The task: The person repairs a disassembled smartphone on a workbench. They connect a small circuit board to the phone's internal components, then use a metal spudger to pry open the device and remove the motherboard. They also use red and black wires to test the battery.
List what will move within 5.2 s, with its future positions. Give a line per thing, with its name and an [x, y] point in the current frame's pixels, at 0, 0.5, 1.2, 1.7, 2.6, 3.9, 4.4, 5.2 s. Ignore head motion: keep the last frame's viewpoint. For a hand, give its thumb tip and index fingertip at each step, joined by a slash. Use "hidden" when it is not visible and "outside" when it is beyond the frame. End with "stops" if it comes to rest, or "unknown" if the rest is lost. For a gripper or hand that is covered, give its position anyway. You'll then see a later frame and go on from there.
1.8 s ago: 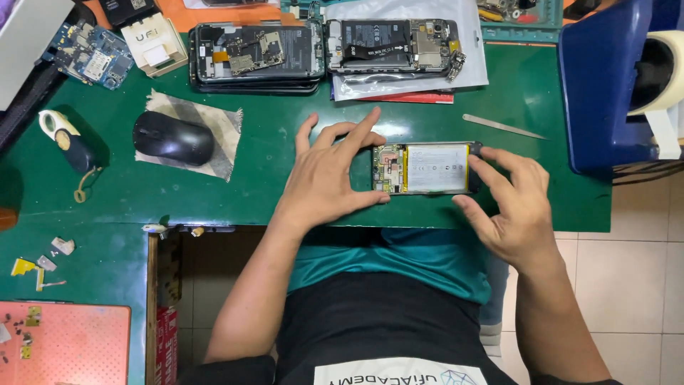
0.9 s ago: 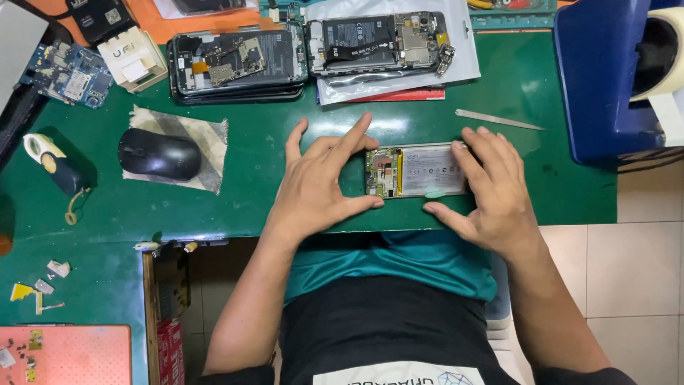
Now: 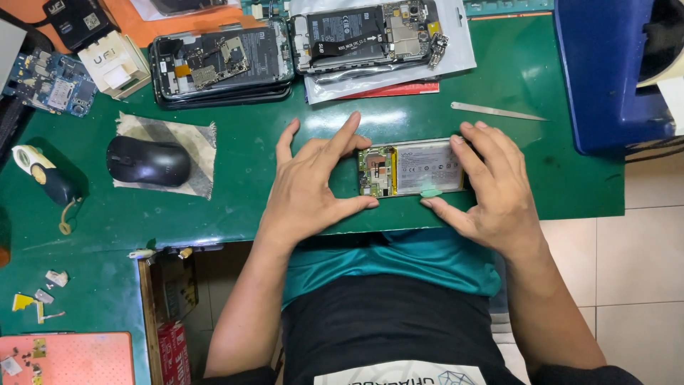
opened smartphone with silver battery: [413, 168] [412, 167] [412, 167] [415, 165] [423, 166] [436, 165] stops
thin metal spudger: [496, 111] [496, 111] [496, 111] [496, 111] [522, 107] [371, 199] [369, 151] [383, 158]
red and black test wires: hidden hidden hidden hidden hidden outside outside [605, 232]
left hand: [379, 205]/[354, 118] [379, 204]/[353, 117] [377, 203]/[348, 111] [380, 203]/[349, 111] [384, 211]/[358, 121] [406, 220]/[408, 213] [382, 205]/[390, 193] [391, 209]/[393, 207]
right hand: [423, 196]/[456, 141] [424, 195]/[454, 140] [422, 195]/[446, 144] [430, 193]/[453, 143] [534, 135]/[543, 135] outside [639, 259]/[625, 260] [475, 234]/[464, 225]

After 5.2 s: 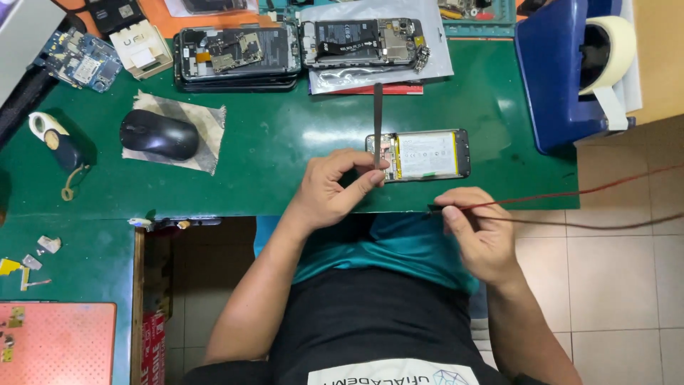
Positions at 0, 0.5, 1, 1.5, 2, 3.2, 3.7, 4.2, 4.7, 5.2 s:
opened smartphone with silver battery: [419, 155] [419, 155] [419, 155] [419, 155] [419, 155] [419, 155] [419, 155] [419, 155] [419, 155] [431, 148]
thin metal spudger: [377, 126] [380, 171] [428, 209] [459, 222] [433, 241] [485, 226] [479, 228] [474, 224] [489, 164] [493, 144]
red and black test wires: [556, 197] [545, 189] [536, 166] [538, 173] [541, 171] [523, 106] [518, 106] [481, 134] [463, 62] [446, 62]
left hand: [382, 172]/[383, 171] [396, 197]/[398, 196] [413, 228]/[413, 224] [411, 237]/[414, 232] [417, 288]/[406, 247] [416, 224]/[404, 205] [417, 218]/[393, 214] [412, 211]/[391, 215] [381, 153]/[362, 146] [406, 166]/[390, 120]
right hand: [452, 206]/[443, 199] [433, 206]/[427, 200] [423, 214]/[414, 209] [429, 225]/[425, 223] [428, 252]/[419, 256] [440, 231]/[447, 228] [436, 223]/[445, 227] [432, 217]/[443, 221] [446, 157]/[462, 158] [454, 139]/[467, 136]

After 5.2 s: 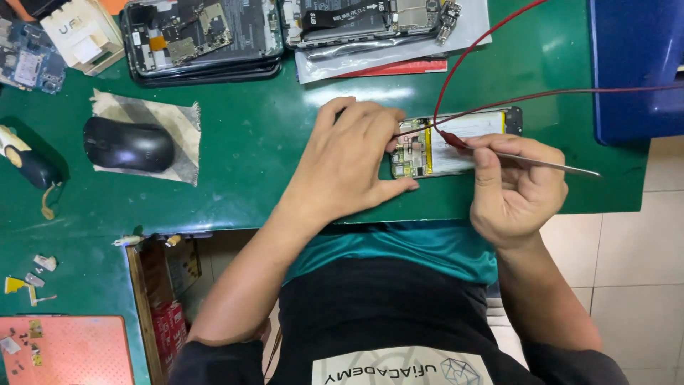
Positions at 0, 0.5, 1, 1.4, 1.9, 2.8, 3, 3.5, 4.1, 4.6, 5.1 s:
thin metal spudger: [540, 164] [524, 156] [514, 153] [508, 152] [502, 152] [482, 146] [485, 149] [482, 149] stops
red and black test wires: [481, 41] [478, 42] [505, 48] [505, 47] [509, 60] outside outside outside outside outside outside
left hand: [419, 183]/[399, 124] [402, 135]/[409, 122] [409, 144]/[411, 127] [412, 141]/[414, 125] [414, 139]/[419, 126] [419, 156]/[422, 140] [419, 164]/[421, 147] [418, 167]/[419, 150] [418, 170]/[418, 157] [417, 170]/[419, 154] [417, 167]/[419, 151]
right hand: [484, 150]/[503, 147] [469, 138]/[487, 137] [460, 137]/[474, 136] [456, 136]/[468, 136] [453, 137]/[460, 136] [454, 146]/[464, 140] [452, 151]/[463, 143] [451, 150]/[451, 146] [449, 150]/[447, 150] stops

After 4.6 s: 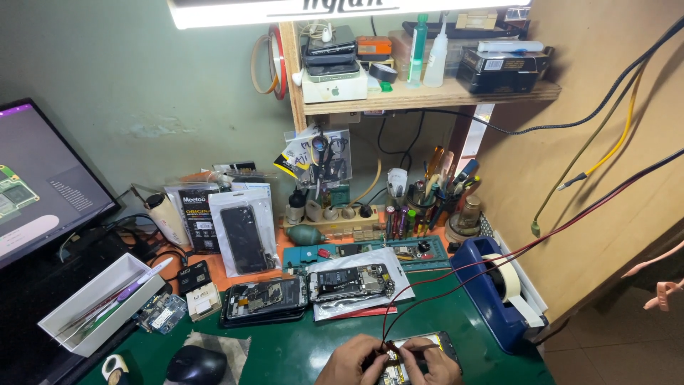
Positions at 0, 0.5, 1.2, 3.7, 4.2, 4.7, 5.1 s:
thin metal spudger: [421, 348] [422, 348] [423, 347] [395, 340] [395, 340] [389, 335] [410, 342]
red and black test wires: [518, 252] [518, 253] [506, 260] [481, 248] [479, 249] [459, 250] [419, 274]
left hand: [386, 357]/[387, 348] [387, 355]/[387, 347] [383, 352]/[385, 345] [380, 360]/[345, 348] [380, 360]/[345, 349] [377, 356]/[342, 349] [389, 363]/[359, 353]

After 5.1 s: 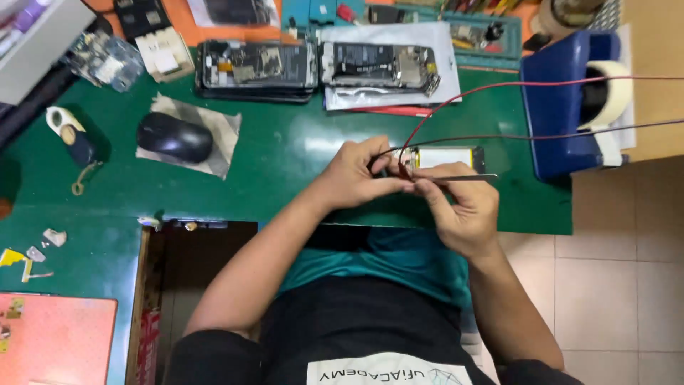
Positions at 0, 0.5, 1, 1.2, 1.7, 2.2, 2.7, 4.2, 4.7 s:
thin metal spudger: [457, 179] [506, 166] [491, 162] [484, 165] [475, 164] [474, 163] [473, 166] [497, 198] [544, 305]
red and black test wires: [513, 83] [467, 85] [458, 94] [461, 94] [466, 95] [480, 88] [553, 72] outside [550, 214]
left hand: [416, 193]/[379, 175] [412, 153]/[416, 145] [415, 154]/[419, 148] [414, 154]/[420, 147] [414, 155]/[419, 149] [416, 154]/[421, 147] [419, 158]/[421, 150] [422, 180]/[421, 153] [489, 274]/[484, 273]
right hand: [421, 180]/[419, 171] [466, 161]/[472, 163] [450, 156]/[456, 158] [446, 159]/[454, 161] [441, 156]/[446, 159] [441, 154]/[445, 157] [442, 160]/[445, 158] [463, 195]/[457, 190] [519, 295]/[515, 294]

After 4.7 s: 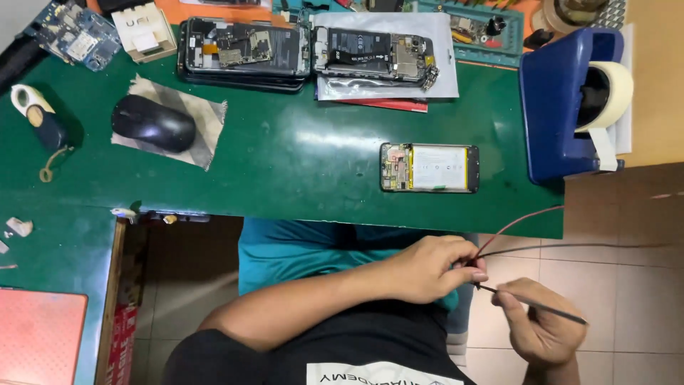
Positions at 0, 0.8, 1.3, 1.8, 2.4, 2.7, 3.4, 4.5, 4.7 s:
opened smartphone with silver battery: [430, 168] [428, 167] [409, 155] [372, 101] [381, 114] [396, 126] [401, 121] [384, 138] [385, 136]
thin metal spudger: [534, 305] [472, 104] [482, 98] [482, 98] [482, 98] [482, 98] [482, 98] hidden hidden
red and black test wires: [545, 212] [610, 196] stops
left hand: [480, 272]/[474, 270] [397, 193]/[409, 128] [396, 173]/[427, 78] [346, 19]/outside [381, 38]/[415, 29] [412, 47]/[436, 47] [423, 55]/[436, 41] [415, 84]/[411, 27] [419, 79]/[412, 26]
right hand: [509, 293]/[505, 292] [491, 119]/[494, 113] [435, 157]/[426, 126] [421, 86]/[430, 77] [387, 137]/[430, 133] [393, 132]/[432, 129] [404, 143]/[419, 133] [497, 72]/[505, 44] [494, 74]/[500, 50]

